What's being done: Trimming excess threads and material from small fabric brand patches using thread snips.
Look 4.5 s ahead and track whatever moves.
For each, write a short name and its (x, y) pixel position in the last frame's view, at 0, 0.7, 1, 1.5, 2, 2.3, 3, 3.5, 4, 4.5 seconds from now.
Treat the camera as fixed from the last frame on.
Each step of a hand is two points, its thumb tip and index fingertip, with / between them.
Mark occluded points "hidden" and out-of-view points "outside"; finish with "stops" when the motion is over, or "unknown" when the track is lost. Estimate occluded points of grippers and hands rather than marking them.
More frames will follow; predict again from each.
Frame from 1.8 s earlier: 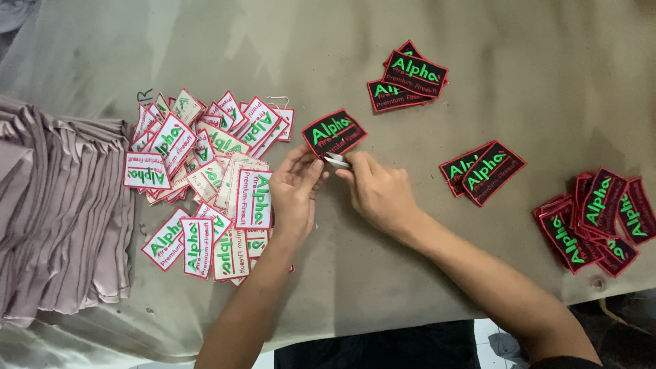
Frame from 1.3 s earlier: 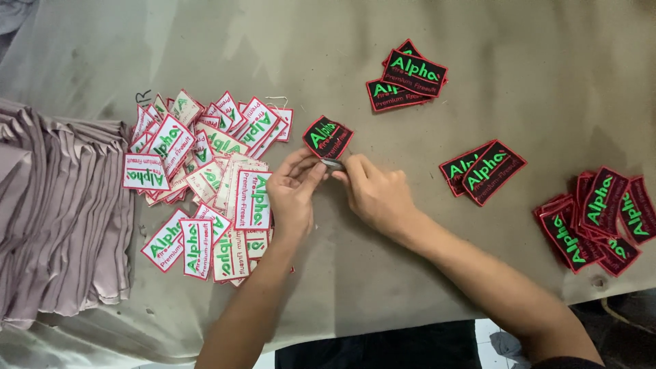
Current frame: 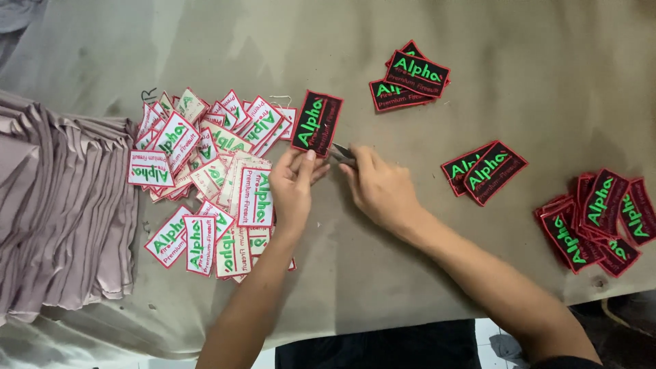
black Alpha patch with red border: (317, 124) (309, 125) (309, 128) (305, 124) (304, 122) (345, 149) (337, 141) (322, 135) stops
metal thread snips: (345, 156) (344, 155) (341, 152) (339, 157) (340, 156) (384, 138) (378, 143) (348, 153) (344, 153) (340, 159)
left hand: (313, 151)/(316, 146) (318, 156)/(321, 148) (324, 156)/(329, 153) (321, 152)/(324, 149) (316, 151)/(319, 145) (329, 169)/(335, 160) (325, 156)/(325, 153) (312, 152)/(315, 151) (325, 156)/(318, 152) (323, 156)/(317, 153)
right hand: (342, 165)/(353, 152) (344, 162)/(349, 149) (344, 159)/(350, 151) (342, 164)/(350, 156) (346, 161)/(352, 165) (351, 137)/(352, 143) (360, 142)/(367, 137) (347, 164)/(356, 150) (349, 163)/(351, 160) (344, 166)/(346, 163)

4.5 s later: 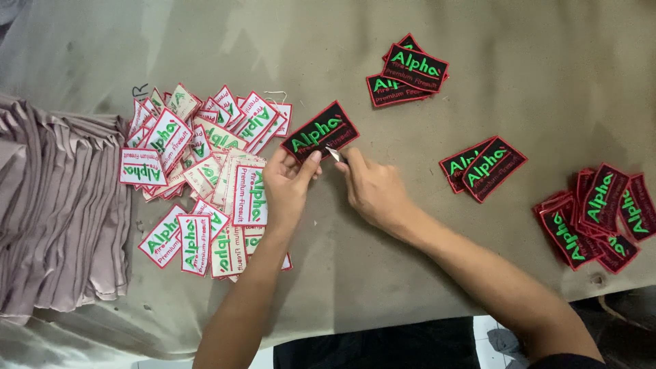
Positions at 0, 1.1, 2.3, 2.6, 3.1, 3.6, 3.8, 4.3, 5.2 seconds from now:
black Alpha patch with red border: (320, 134) (327, 132) (325, 137) (319, 151) (319, 142) (299, 128) (299, 129) (308, 130) (296, 128)
metal thread snips: (337, 156) (341, 156) (353, 148) (376, 137) (369, 144) (344, 151) (348, 149) (344, 148) (341, 153)
left hand: (319, 152)/(313, 150) (317, 156)/(324, 153) (308, 151)/(317, 150) (302, 150)/(311, 150) (335, 164)/(325, 154) (314, 149)/(311, 142) (313, 150)/(312, 145) (321, 153)/(318, 144) (311, 149)/(308, 142)
right hand: (341, 163)/(343, 160) (340, 164)/(346, 152) (353, 153)/(359, 158) (354, 141)/(357, 140) (345, 149)/(341, 153) (345, 158)/(349, 145) (347, 156)/(352, 144) (345, 155)/(347, 144) (344, 157)/(349, 153)

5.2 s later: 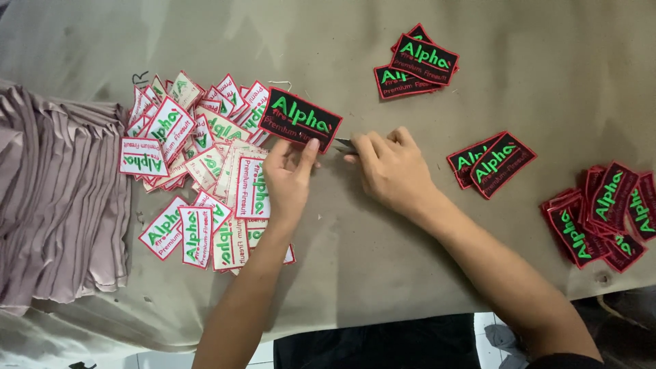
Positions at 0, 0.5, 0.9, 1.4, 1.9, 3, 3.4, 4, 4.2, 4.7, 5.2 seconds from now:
metal thread snips: (346, 147) (344, 146) (338, 152) (345, 143) (339, 154) (365, 125) (343, 154) (347, 145) (350, 140) (345, 144) (345, 144)
left hand: (316, 142)/(312, 135) (319, 144)/(319, 138) (322, 146)/(321, 140) (315, 143)/(315, 138) (315, 142)/(314, 135) (323, 147)/(324, 144) (322, 146)/(322, 144) (316, 144)/(316, 136) (315, 145)/(315, 134) (319, 149)/(318, 140) (317, 148)/(313, 140)
right hand: (350, 150)/(355, 147) (351, 150)/(355, 148) (350, 153)/(351, 156) (348, 150)/(356, 149) (338, 161)/(345, 156) (366, 135)/(367, 128) (343, 158)/(350, 148) (348, 150)/(355, 150) (351, 145)/(358, 139) (350, 150)/(355, 144) (351, 150)/(354, 146)

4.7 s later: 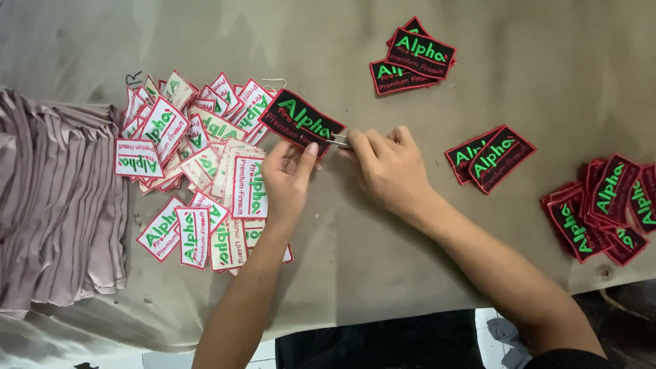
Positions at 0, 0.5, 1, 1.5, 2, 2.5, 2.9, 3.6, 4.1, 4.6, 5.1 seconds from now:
black Alpha patch with red border: (302, 123) (300, 122) (304, 123) (304, 122) (296, 129) (297, 133) (296, 136) (298, 145) (299, 148) (299, 147) (311, 153)
metal thread snips: (341, 141) (341, 142) (339, 145) (334, 148) (346, 141) (344, 143) (347, 145) (339, 146) (337, 153) (338, 148) (364, 154)
left hand: (316, 147)/(314, 138) (313, 146)/(309, 138) (320, 146)/(315, 140) (319, 147)/(313, 137) (317, 150)/(306, 142) (318, 148)/(308, 140) (316, 150)/(304, 139) (323, 155)/(308, 145) (322, 155)/(307, 144) (322, 154)/(308, 143) (335, 158)/(320, 154)
right hand: (346, 148)/(351, 142) (347, 148)/(350, 143) (340, 150)/(345, 151) (341, 153)/(345, 153) (345, 150)/(351, 140) (343, 150)/(348, 144) (342, 155)/(349, 146) (341, 153)/(345, 155) (337, 157)/(342, 155) (346, 151)/(352, 155) (331, 164)/(351, 157)

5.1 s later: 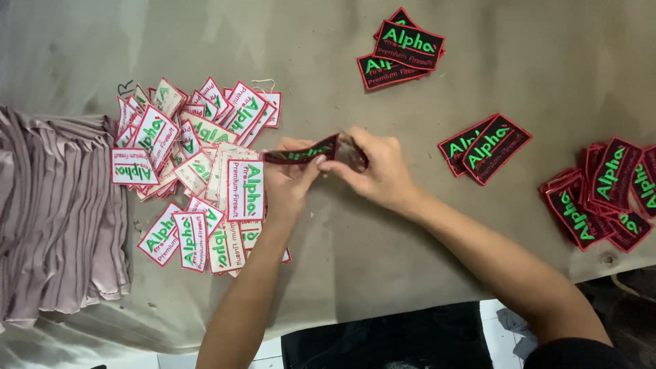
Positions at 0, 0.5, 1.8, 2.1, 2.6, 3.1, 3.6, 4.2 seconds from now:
black Alpha patch with red border: (301, 153) (306, 149) (298, 154) (296, 151) (298, 150) (315, 136) (311, 138) (306, 141)
metal thread snips: (355, 151) (374, 134) (341, 130) (347, 122) (357, 137) (355, 127) (337, 145) (337, 145)
left hand: (327, 156)/(312, 153) (333, 160)/(320, 151) (323, 152)/(305, 156) (323, 153)/(309, 157) (324, 153)/(316, 154) (315, 147)/(323, 159) stops
right hand: (321, 163)/(341, 155) (344, 132)/(346, 132) (348, 132)/(344, 144) (354, 124)/(349, 139) (340, 139)/(341, 140) (344, 140)/(357, 119) (335, 155)/(342, 139) (336, 152)/(340, 141)

